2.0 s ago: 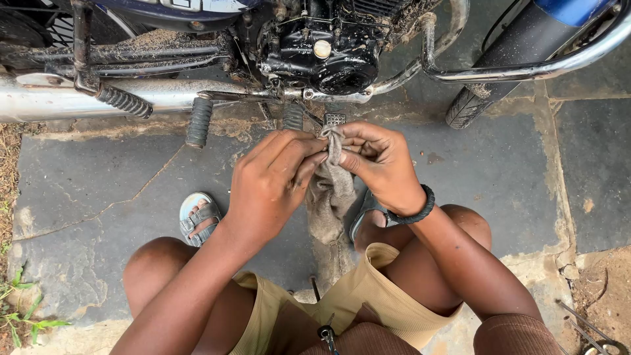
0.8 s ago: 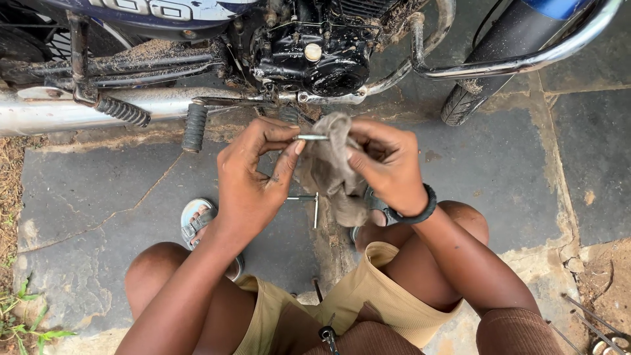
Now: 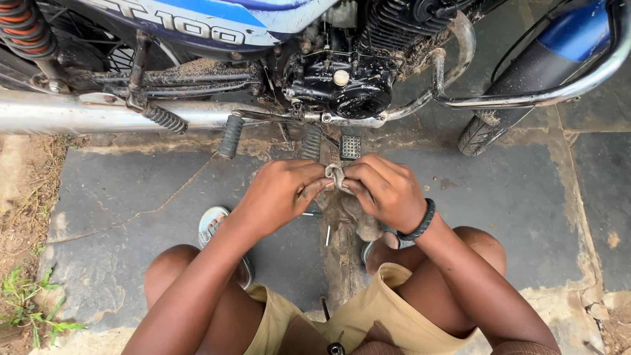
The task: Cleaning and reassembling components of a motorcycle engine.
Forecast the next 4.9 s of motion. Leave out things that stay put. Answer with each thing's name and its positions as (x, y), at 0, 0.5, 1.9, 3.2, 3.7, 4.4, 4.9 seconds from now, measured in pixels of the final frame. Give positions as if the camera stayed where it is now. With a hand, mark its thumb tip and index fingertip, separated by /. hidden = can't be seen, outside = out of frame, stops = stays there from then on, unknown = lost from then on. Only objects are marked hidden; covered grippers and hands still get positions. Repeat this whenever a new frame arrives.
dirty grey rag: (343, 204) (329, 220) (340, 213) (340, 223) (344, 227) (345, 233) (354, 239)
left hand: (326, 186)/(323, 179) (316, 189)/(315, 181) (329, 198)/(316, 193) (330, 198)/(322, 202) (336, 212)/(324, 200) (335, 210)/(327, 202) (344, 205)/(331, 195)
right hand: (347, 181)/(351, 175) (328, 182)/(327, 176) (335, 184)/(342, 187) (339, 191)/(345, 184) (340, 195)/(344, 196) (340, 197)/(345, 198) (348, 189)/(351, 196)

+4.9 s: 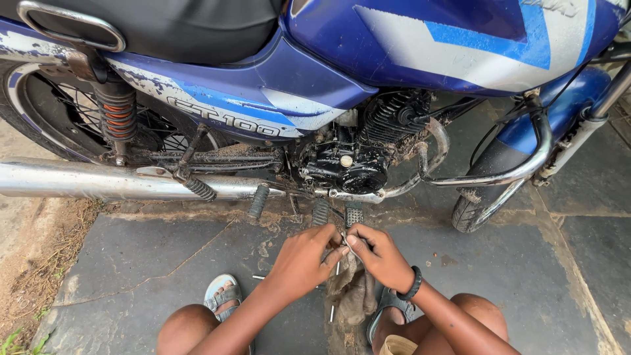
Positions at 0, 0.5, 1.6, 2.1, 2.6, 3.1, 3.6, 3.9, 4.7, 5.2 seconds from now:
dirty grey rag: (353, 284) (351, 269) (344, 266) (345, 284) (351, 278) (341, 272) (341, 268) (343, 271) (348, 263) (348, 281)
left hand: (344, 251)/(333, 243) (338, 238)/(342, 252) (332, 242)/(327, 246) (328, 254)/(324, 245) (330, 252)/(322, 241) (330, 247)/(320, 239) (325, 250)/(317, 241) (328, 251)/(320, 243) (339, 248)/(328, 239) (344, 259)/(332, 248)
right hand: (348, 239)/(350, 245) (348, 245)/(351, 239) (336, 245)/(340, 237) (335, 243)/(336, 253) (335, 242)/(337, 252) (334, 237)/(340, 248) (331, 238)/(336, 250) (336, 240)/(341, 252) (345, 244)/(347, 237) (349, 247)/(347, 254)

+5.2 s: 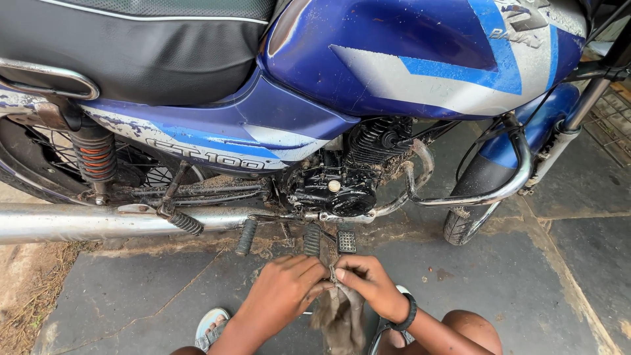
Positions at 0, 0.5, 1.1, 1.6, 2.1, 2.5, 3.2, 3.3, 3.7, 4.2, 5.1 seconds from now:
dirty grey rag: (338, 311) (337, 308) (332, 298) (337, 296) (337, 289) (341, 297) (340, 297) (340, 297) (342, 296) (341, 297) (345, 292)
left hand: (332, 291)/(319, 280) (332, 285)/(328, 268) (326, 273)/(323, 258) (330, 278)/(326, 261) (329, 273)/(320, 273) (324, 279)/(321, 270) (319, 283)/(322, 271) (321, 281)/(321, 272) (322, 282)/(321, 272) (318, 285)/(324, 272) (338, 273)/(327, 270)
right hand: (338, 274)/(336, 281) (340, 265)/(337, 274) (345, 258)/(337, 264) (341, 269)/(343, 268) (342, 272)/(341, 265) (341, 272)/(343, 266) (341, 274)/(346, 268) (341, 274)/(347, 267) (341, 275)/(346, 269) (344, 273)/(349, 273) (344, 273)/(347, 266)

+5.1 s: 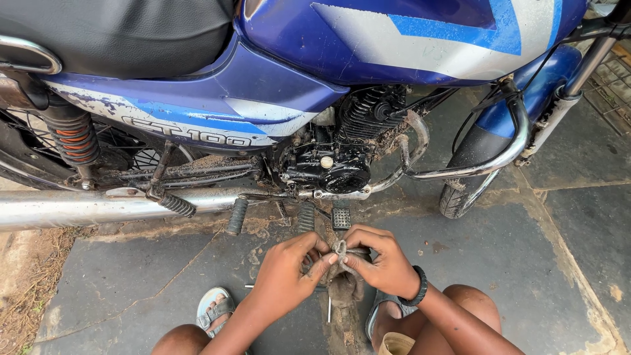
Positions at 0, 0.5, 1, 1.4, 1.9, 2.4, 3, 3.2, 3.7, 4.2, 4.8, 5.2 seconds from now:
left hand: (334, 260)/(323, 256) (333, 257)/(325, 258) (333, 261)/(325, 258) (327, 266)/(323, 257) (318, 269)/(326, 257) (328, 269)/(328, 258) stops

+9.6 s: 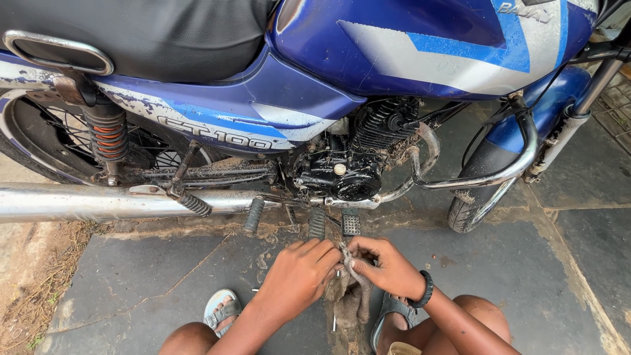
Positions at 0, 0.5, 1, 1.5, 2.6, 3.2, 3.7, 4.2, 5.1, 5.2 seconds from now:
dirty grey rag: (349, 285) (349, 285) (348, 285) (337, 268) (320, 248) (337, 224) (399, 223) (335, 270) (328, 261) (324, 260)
small silver bolt: hidden hidden hidden hidden (316, 209) (324, 189) (424, 66) (330, 225) hidden hidden
left hand: (340, 272)/(333, 262) (340, 273)/(333, 262) (338, 271)/(330, 260) (330, 246)/(324, 234) (306, 210)/(302, 200) (318, 195)/(317, 184) (406, 90)/(407, 36) (323, 235)/(329, 220) (316, 237)/(314, 243) (316, 238)/(314, 243)
right hand: (350, 264)/(350, 260) (351, 264)/(350, 262) (350, 264)/(349, 259) (342, 236)/(342, 237) (332, 209)/(320, 211) (339, 197)/(339, 185) (432, 78)/(441, 54) (341, 223)/(330, 231) (323, 238)/(323, 231) (324, 240)/(326, 233)

